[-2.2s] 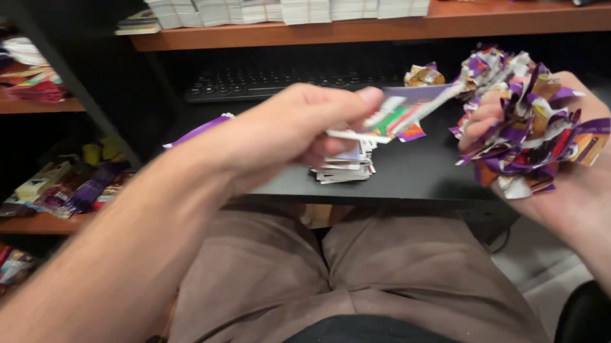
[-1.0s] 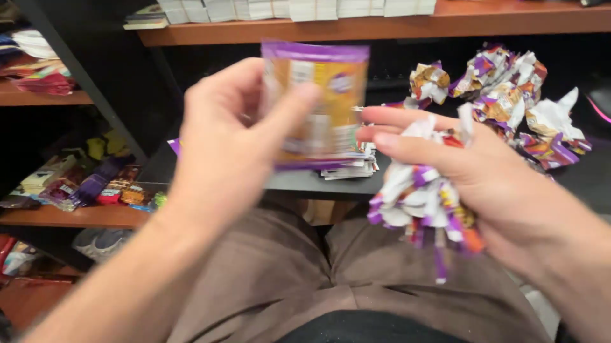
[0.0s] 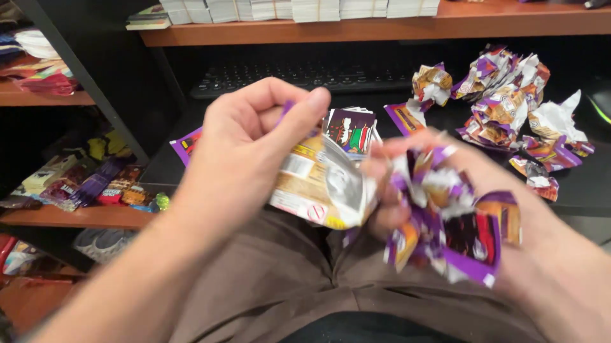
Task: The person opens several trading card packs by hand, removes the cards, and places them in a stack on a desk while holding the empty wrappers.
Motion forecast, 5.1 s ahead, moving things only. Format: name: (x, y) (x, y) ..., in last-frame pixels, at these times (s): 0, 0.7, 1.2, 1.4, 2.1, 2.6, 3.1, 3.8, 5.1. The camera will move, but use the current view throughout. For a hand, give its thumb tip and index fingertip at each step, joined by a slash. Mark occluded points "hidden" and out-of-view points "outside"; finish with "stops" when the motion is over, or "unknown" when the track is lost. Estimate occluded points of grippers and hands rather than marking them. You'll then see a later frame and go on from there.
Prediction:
bunch of torn purple wrappers: (447, 214) (421, 275) (440, 191) (490, 189) (548, 125) (496, 186) (452, 214) (420, 212) (416, 223)
purple and orange card pack: (318, 179) (332, 203) (347, 112) (394, 100) (534, 72) hidden hidden hidden hidden
cards with red dress picture: (344, 179) (369, 182) (343, 146) (364, 140) (366, 98) (337, 130) stops
purple and orange card pack: (189, 146) (189, 146) (189, 146) (189, 146) (189, 146) (189, 146) (228, 137) (325, 167) (349, 158)
left hand: (321, 102)/(317, 127) (370, 102)/(351, 106) (339, 123)/(335, 165) (345, 131)/(319, 175) (309, 113)/(269, 163) (322, 111)/(297, 152) (245, 150)/(249, 135) (341, 171)/(336, 151) (375, 157)/(326, 218)
right hand: (376, 152)/(357, 156) (363, 246)/(327, 198) (411, 113)/(394, 123) (491, 76)/(385, 97) (443, 65)/(511, 48) (460, 100)/(460, 120) (396, 130)/(442, 172) (368, 160)/(369, 160) (355, 173)/(366, 185)

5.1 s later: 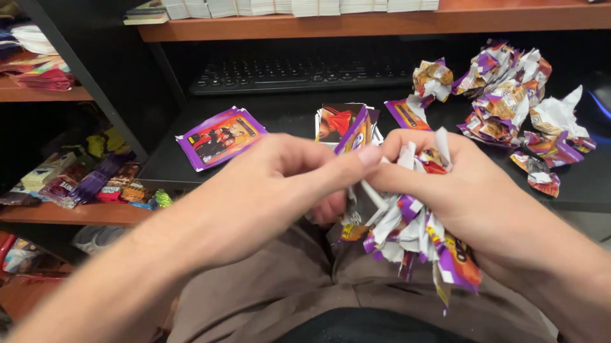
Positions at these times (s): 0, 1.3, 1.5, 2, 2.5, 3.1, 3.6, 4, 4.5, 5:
bunch of torn purple wrappers: (418, 219) (504, 180) (496, 184) (467, 203) (430, 218) (409, 217) (400, 222) (426, 252) (434, 212) (548, 129)
cards with grey and red cartoon picture: hidden (346, 101) (338, 126) stops
purple and orange card pack: (220, 138) (220, 138) (220, 138) (235, 133) (296, 83) (336, 210) (310, 200) (320, 204) (385, 173) hidden
cards with red ALEX lettering: hidden hidden hidden hidden hidden hidden (302, 168) (335, 171) (343, 189) (386, 126)
left hand: (378, 152)/(328, 214) (334, 98)/(299, 125) (321, 120)/(295, 151) (239, 149)/(241, 149) (265, 100)/(264, 99) (356, 152)/(334, 182) (302, 118)/(294, 145) (336, 116)/(332, 136) (333, 174)/(306, 226) (323, 136)/(275, 188)
right hand: (357, 168)/(368, 180) (460, 79)/(491, 123) (453, 98)/(477, 133) (413, 124)/(418, 150) (384, 166)/(352, 123) (356, 171)/(349, 169) (365, 151)/(360, 155) (363, 202)/(342, 169) (383, 169)/(384, 160) (541, 81)/(512, 54)

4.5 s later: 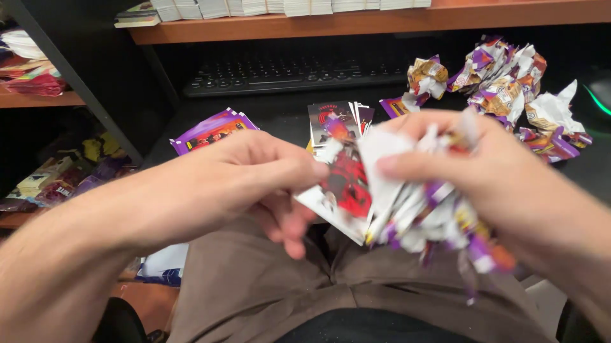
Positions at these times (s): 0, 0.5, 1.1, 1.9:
bunch of torn purple wrappers: (434, 210) (547, 124) (513, 166) (448, 213)
cards with red ALEX lettering: (342, 189) (384, 124) (332, 116) (337, 119)
purple and orange card pack: (212, 132) (212, 132) (245, 121) (271, 112)
left hand: (332, 174)/(305, 227) (320, 136)/(272, 189) (313, 110)/(278, 136) (275, 95)/(276, 105)
right hand: (382, 168)/(382, 158) (539, 75)/(509, 49) (479, 91)/(450, 99) (394, 155)/(364, 112)

